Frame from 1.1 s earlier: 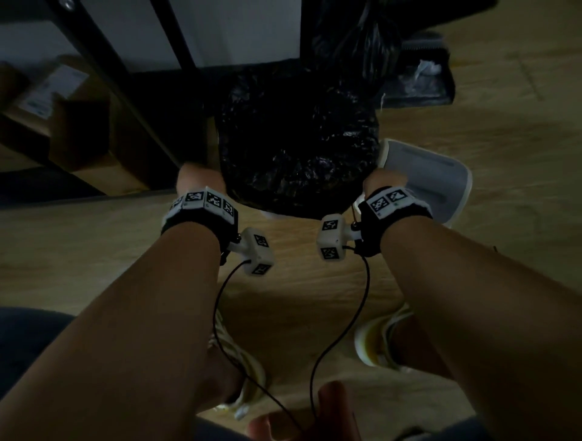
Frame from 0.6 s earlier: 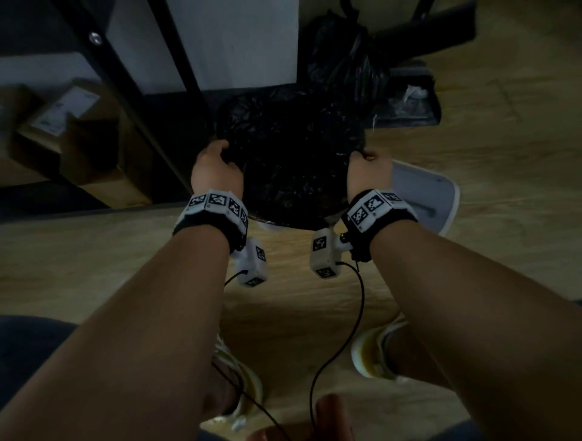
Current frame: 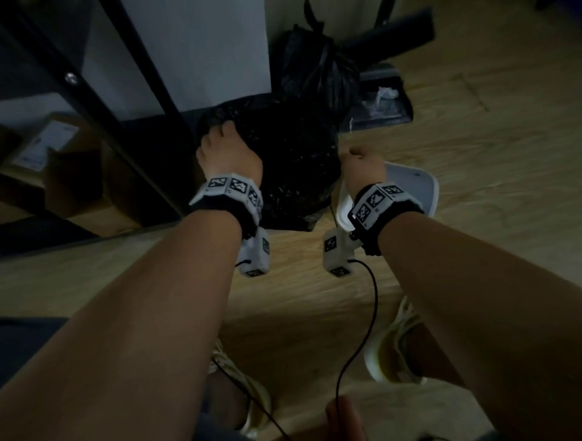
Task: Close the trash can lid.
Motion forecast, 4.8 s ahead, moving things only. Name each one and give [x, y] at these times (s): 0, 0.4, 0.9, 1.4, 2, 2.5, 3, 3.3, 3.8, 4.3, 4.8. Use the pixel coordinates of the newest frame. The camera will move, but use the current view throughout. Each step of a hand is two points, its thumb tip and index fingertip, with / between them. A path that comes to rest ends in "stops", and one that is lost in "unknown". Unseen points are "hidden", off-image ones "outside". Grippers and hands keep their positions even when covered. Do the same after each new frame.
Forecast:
gray and white swing-top trash can lid: [400, 186] [400, 186] [401, 192] [397, 189] [423, 171] [419, 99] [269, 100] [251, 126] [263, 133] [267, 136] [250, 112]
left hand: [235, 147]/[225, 125] [357, 158]/[361, 127] [365, 197]/[370, 174] [362, 204]/[353, 175] [374, 168]/[374, 137] [341, 113]/[331, 68] [202, 125]/[176, 86] [199, 154]/[176, 130] [214, 162]/[194, 131] [215, 167]/[212, 159] [203, 138]/[197, 125]
right hand: [348, 154]/[345, 152] [412, 178]/[415, 159] [431, 206]/[438, 196] [433, 213]/[432, 211] [464, 197]/[460, 199] [471, 124]/[467, 128] [341, 98]/[345, 106] [320, 110]/[329, 118] [330, 124]/[335, 131] [329, 146]/[335, 154] [302, 116]/[305, 128]

